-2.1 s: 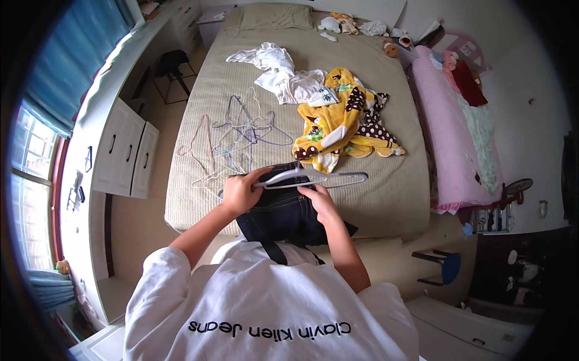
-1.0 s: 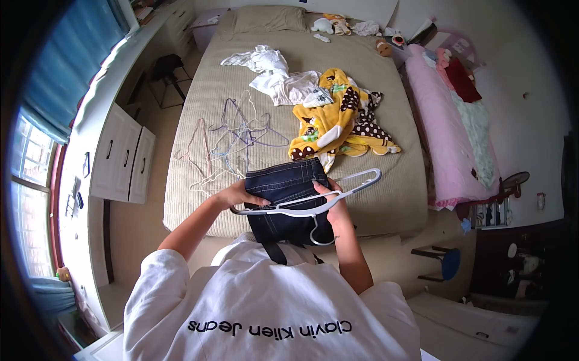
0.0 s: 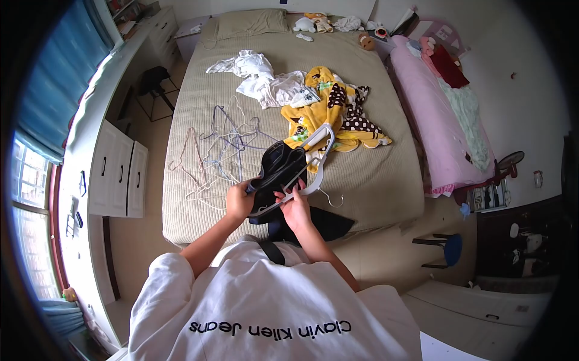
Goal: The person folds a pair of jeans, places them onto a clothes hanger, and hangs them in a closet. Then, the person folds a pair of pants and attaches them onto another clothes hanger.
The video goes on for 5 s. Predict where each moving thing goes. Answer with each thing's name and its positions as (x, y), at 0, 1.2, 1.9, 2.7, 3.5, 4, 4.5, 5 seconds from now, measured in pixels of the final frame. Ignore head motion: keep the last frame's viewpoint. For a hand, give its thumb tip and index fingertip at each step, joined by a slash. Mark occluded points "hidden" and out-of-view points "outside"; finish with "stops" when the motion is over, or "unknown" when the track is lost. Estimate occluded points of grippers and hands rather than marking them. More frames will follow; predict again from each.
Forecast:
dark blue jeans: (280, 180) (251, 150) (296, 167) (310, 197) (283, 164) (276, 183) (272, 169) (284, 175)
white plastic hanger with gray grips: (304, 179) (350, 177) (336, 108) (338, 128) (302, 132) (312, 148) (301, 145) (309, 146)
left hand: (255, 190)/(257, 181) (168, 126)/(167, 122) (222, 180)/(216, 177) (307, 164)/(291, 165) (254, 125)/(252, 131) (235, 118)/(245, 128) (246, 147)/(226, 134) (260, 139)/(245, 135)
right hand: (297, 185)/(295, 178) (353, 177)/(351, 176) (344, 125)/(340, 118) (355, 151)/(352, 145) (326, 156)/(320, 147) (338, 168)/(334, 161) (325, 169)/(320, 161) (334, 173)/(329, 165)

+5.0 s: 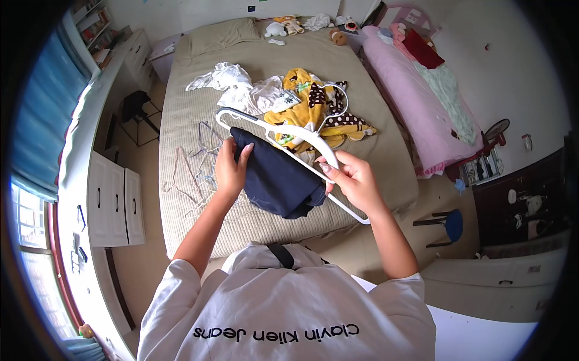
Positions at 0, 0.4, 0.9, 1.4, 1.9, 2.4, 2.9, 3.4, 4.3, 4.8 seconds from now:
dark blue jeans: (279, 177) (277, 196) (273, 185) (272, 176) (274, 151) (288, 137) (285, 134) (282, 144) (282, 160) (279, 153)
white plastic hanger with gray grips: (299, 146) (297, 159) (290, 155) (300, 140) (311, 117) (322, 110) (320, 112) (319, 118) (306, 131) (306, 128)
left hand: (251, 147)/(235, 145) (245, 159)/(236, 164) (244, 146)/(253, 152) (247, 184)/(243, 179) (291, 212)/(303, 197) (297, 195)/(289, 172) (302, 191)/(296, 180) (260, 193)/(257, 181) (287, 195)/(273, 186) (304, 192)/(291, 194)
right hand: (325, 168)/(319, 161) (321, 172)/(318, 166) (312, 168)/(311, 167) (324, 158)/(320, 156) (330, 122)/(326, 124) (336, 112)/(330, 114) (333, 117)/(327, 116) (334, 119)/(329, 121) (317, 133)/(312, 134) (321, 144)/(317, 139)

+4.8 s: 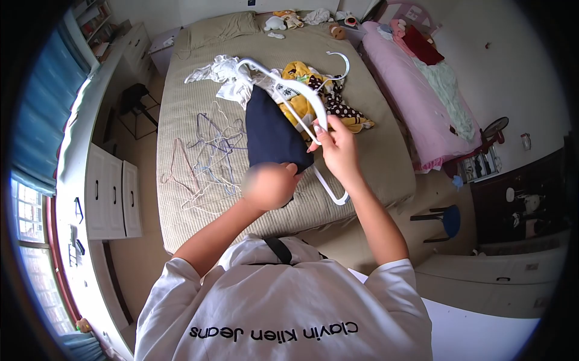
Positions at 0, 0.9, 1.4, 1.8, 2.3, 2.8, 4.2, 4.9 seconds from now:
dark blue jeans: (275, 137) (271, 154) (292, 165) (293, 183) (301, 182) (285, 193) (275, 182) (297, 162)
white plastic hanger with gray grips: (302, 112) (290, 122) (319, 122) (322, 142) (315, 148) (291, 168) (283, 147) (332, 112)
left hand: (299, 176)/(287, 178) (254, 159)/(244, 142) (278, 164)/(275, 152) (289, 183)/(285, 164) (287, 180)/(287, 180) (279, 166)/(281, 167) (256, 172)/(245, 159) (260, 195)/(250, 177)
right hand: (317, 128)/(313, 124) (319, 138)/(311, 131) (350, 137)/(341, 130) (358, 151)/(349, 150) (345, 160)/(338, 153) (327, 180)/(322, 178) (317, 161)/(312, 158) (375, 133)/(365, 126)

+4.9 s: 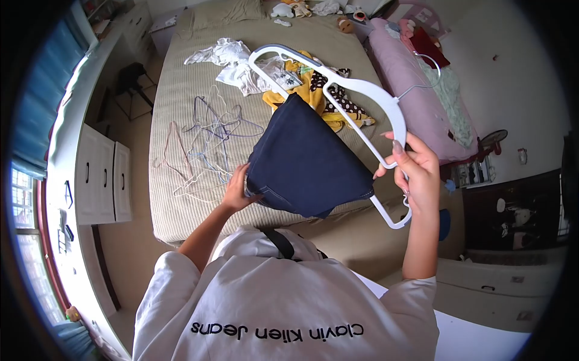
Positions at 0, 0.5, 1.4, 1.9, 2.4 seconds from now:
dark blue jeans: (306, 161) (309, 149) (308, 133) (320, 132) (316, 149)
white plastic hanger with gray grips: (355, 116) (387, 114) (372, 96) (381, 104) (375, 118)
left hand: (260, 189)/(251, 170) (237, 152)/(239, 154) (278, 179)/(269, 163) (301, 169)/(290, 172) (285, 192)/(286, 191)
right hand: (398, 144)/(386, 134) (423, 147)/(416, 136) (401, 113)/(391, 106) (403, 106)/(396, 103) (391, 123)/(386, 119)

